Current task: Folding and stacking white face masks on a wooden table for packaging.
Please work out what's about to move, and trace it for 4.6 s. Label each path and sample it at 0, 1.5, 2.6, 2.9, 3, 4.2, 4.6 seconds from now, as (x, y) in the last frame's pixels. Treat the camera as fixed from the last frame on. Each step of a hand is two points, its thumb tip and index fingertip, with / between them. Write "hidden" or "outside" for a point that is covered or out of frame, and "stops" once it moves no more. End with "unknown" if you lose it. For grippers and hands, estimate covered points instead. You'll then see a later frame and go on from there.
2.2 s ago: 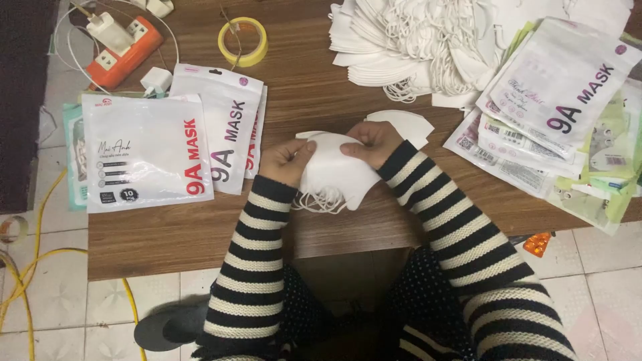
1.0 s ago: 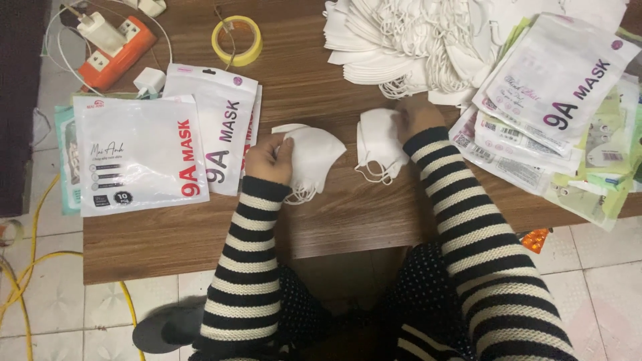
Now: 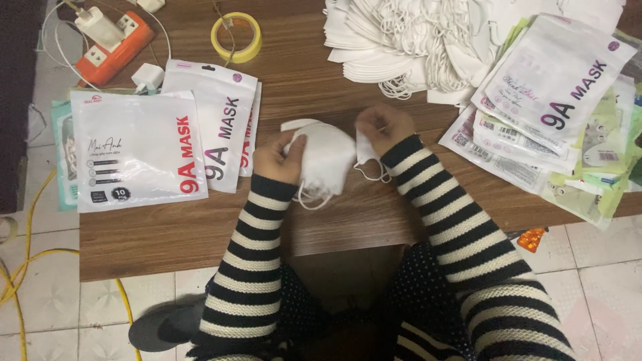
stack of folded white masks: (319, 159) (320, 161) (312, 155) (326, 174) (330, 177) (289, 136) (273, 132)
small batch of white masks: hidden hidden hidden hidden hidden outside (393, 113)
white folded mask: (369, 148) (340, 159) hidden hidden hidden hidden hidden
white folded mask: hidden hidden (341, 161) (334, 177) (338, 179) hidden hidden
left hand: (300, 132)/(301, 131) (304, 134)/(310, 136) (295, 132)/(300, 131) (316, 144)/(321, 144) (319, 146)/(328, 148) (269, 119)/(269, 115) (242, 115)/(246, 110)
right hand: (357, 122)/(360, 116) (339, 153)/(343, 142) (352, 160)/(352, 154) (339, 162)/(348, 157) (333, 163)/(342, 158) (486, 21)/outside (404, 154)/(371, 129)

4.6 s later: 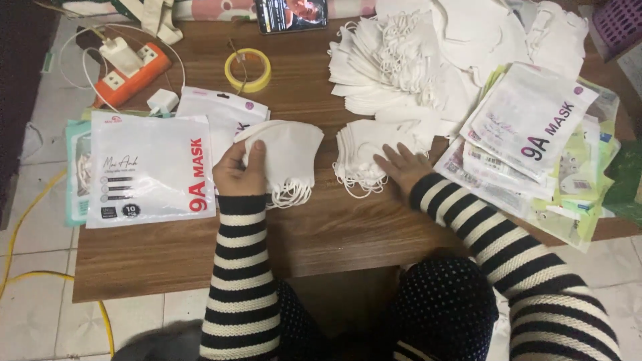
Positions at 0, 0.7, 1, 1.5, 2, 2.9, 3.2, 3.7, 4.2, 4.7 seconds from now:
stack of folded white masks: (286, 157) (290, 161) (286, 159) (285, 160) (289, 161) (294, 164) (317, 182) (318, 180) (318, 177) (303, 171)
small batch of white masks: (401, 143) (420, 146) stops
thick bunch of white masks: (363, 153) (361, 158) (361, 158) (391, 109) hidden hidden hidden hidden hidden hidden
white folded mask: hidden hidden hidden hidden (377, 142) (351, 164) (328, 187) (322, 183) (322, 180) hidden
left hand: (259, 142)/(262, 137) (262, 148)/(256, 127) (256, 150)/(232, 119) (254, 151)/(256, 131) (267, 157)/(272, 146) (288, 151)/(287, 147) (311, 160)/(313, 158) (303, 158)/(301, 159) (296, 158)/(297, 158) (286, 154)/(288, 156)
right hand: (400, 182)/(371, 158) (372, 153)/(385, 119) (327, 177)/(345, 129) (398, 116)/(423, 81) (386, 129)/(380, 113) (357, 150)/(362, 141) (330, 167)/(333, 160) (381, 143)/(390, 115) (383, 145)/(387, 121) (388, 129)/(387, 115)

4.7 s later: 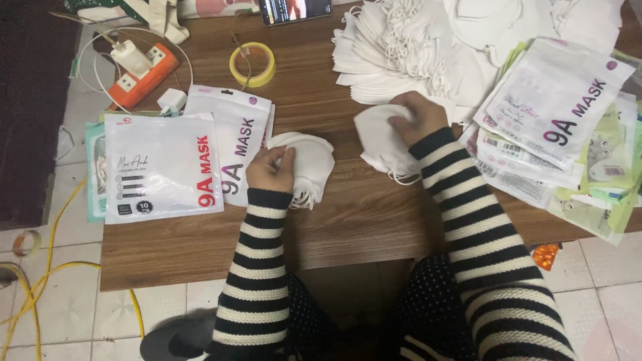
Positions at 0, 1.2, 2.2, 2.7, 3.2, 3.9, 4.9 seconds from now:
stack of folded white masks: (306, 165) (318, 164) (314, 163) (314, 168) (333, 178) (328, 172) (332, 178)
white folded mask: (386, 135) (322, 164) hidden hidden hidden hidden hidden
white folded mask: hidden (397, 135) (385, 129) (356, 166) (341, 181) (332, 173) hidden
white folded mask: hidden hidden hidden hidden hidden (401, 139) (348, 178)
left hand: (288, 149)/(290, 150) (295, 148)/(299, 149) (294, 146)/(296, 147) (307, 148)/(307, 148) (319, 155)/(322, 157) (307, 151)/(311, 151) (316, 154)/(318, 154)
right hand: (394, 118)/(393, 103) (395, 130)/(400, 110) (400, 108)/(401, 99) (357, 139)/(360, 136) (343, 154)/(347, 151) (402, 140)/(411, 112) (348, 152)/(351, 147)

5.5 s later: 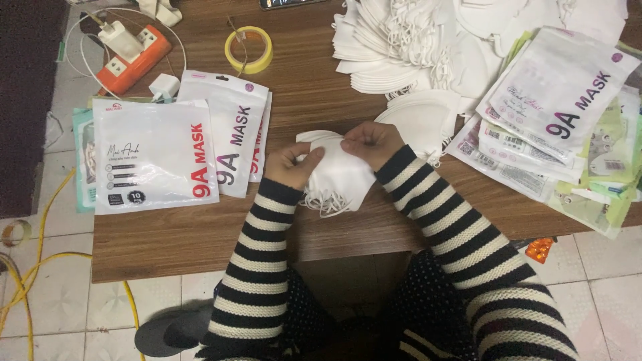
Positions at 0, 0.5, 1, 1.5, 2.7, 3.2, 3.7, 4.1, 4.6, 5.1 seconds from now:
stack of folded white masks: (334, 170) (330, 166) (344, 168) (346, 163) (340, 154) (332, 158) (345, 161) (338, 156) (226, 107) (291, 129)
white folded mask: hidden (402, 128) (402, 128) (406, 129) (403, 133) (400, 137) (351, 161) (340, 153) hidden hidden
thin bunch of white masks: hidden hidden hidden hidden hidden hidden hidden hidden (331, 167) (385, 138)
left hand: (321, 148)/(318, 148) (312, 144)/(314, 143) (327, 146)/(326, 147) (324, 143)/(324, 143) (315, 131)/(318, 131) (307, 134)/(309, 129) (324, 136)/(326, 134) (321, 133)/(322, 129) (184, 115)/(188, 112) (256, 122)/(256, 115)
right hand: (342, 142)/(346, 141) (400, 131)/(409, 99) (402, 130)/(406, 106) (402, 129)/(404, 107) (404, 131)/(408, 112) (409, 116)/(410, 107) (354, 134)/(358, 131) (350, 128)/(352, 131) (327, 164)/(340, 129) (386, 137)/(391, 103)

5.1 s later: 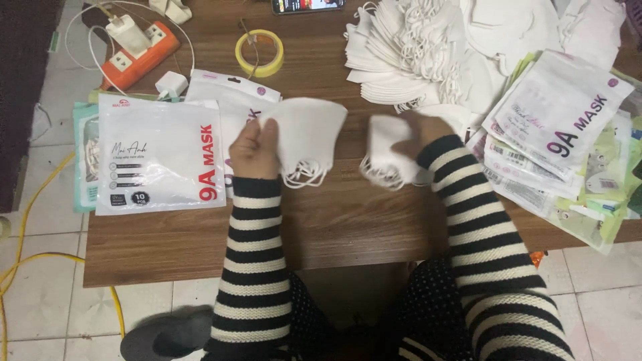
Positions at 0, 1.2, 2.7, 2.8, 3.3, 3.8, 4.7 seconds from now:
stack of folded white masks: (304, 136) (353, 169) (344, 166) (338, 162) (332, 159) (330, 159) (326, 157)
left hand: (270, 128)/(270, 120) (326, 143)/(326, 138) (323, 149)/(334, 139) (317, 148)/(327, 136) (311, 146)/(322, 133) stops
right hand: (394, 148)/(399, 116) (375, 148)/(378, 152) (408, 126)/(412, 115) (409, 140)/(425, 119) (411, 141)/(419, 115) (416, 136)/(422, 121) (417, 125)/(415, 114)

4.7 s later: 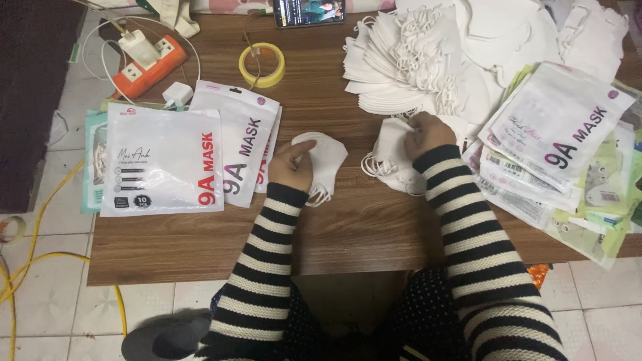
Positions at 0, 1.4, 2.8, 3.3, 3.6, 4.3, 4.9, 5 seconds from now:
stack of folded white masks: (321, 163) (332, 175) (340, 186) (332, 175) stops
white folded mask: (399, 146) (336, 176) hidden hidden hidden hidden hidden hidden
white folded mask: hidden (403, 148) (348, 189) (338, 178) (338, 176) hidden hidden hidden
left hand: (307, 150)/(314, 141) (316, 147)/(321, 149) (331, 152)/(333, 154) (313, 145)/(314, 147) (311, 143)/(312, 146) (301, 142)/(306, 146) (313, 151)/(311, 150) (311, 153)/(310, 151)
right hand: (412, 134)/(411, 123) (403, 150)/(414, 121) (341, 164)/(344, 163) (379, 138)/(385, 136) (402, 152)/(419, 127) (409, 151)/(422, 133) (405, 145)/(411, 128) (406, 137)/(408, 128)

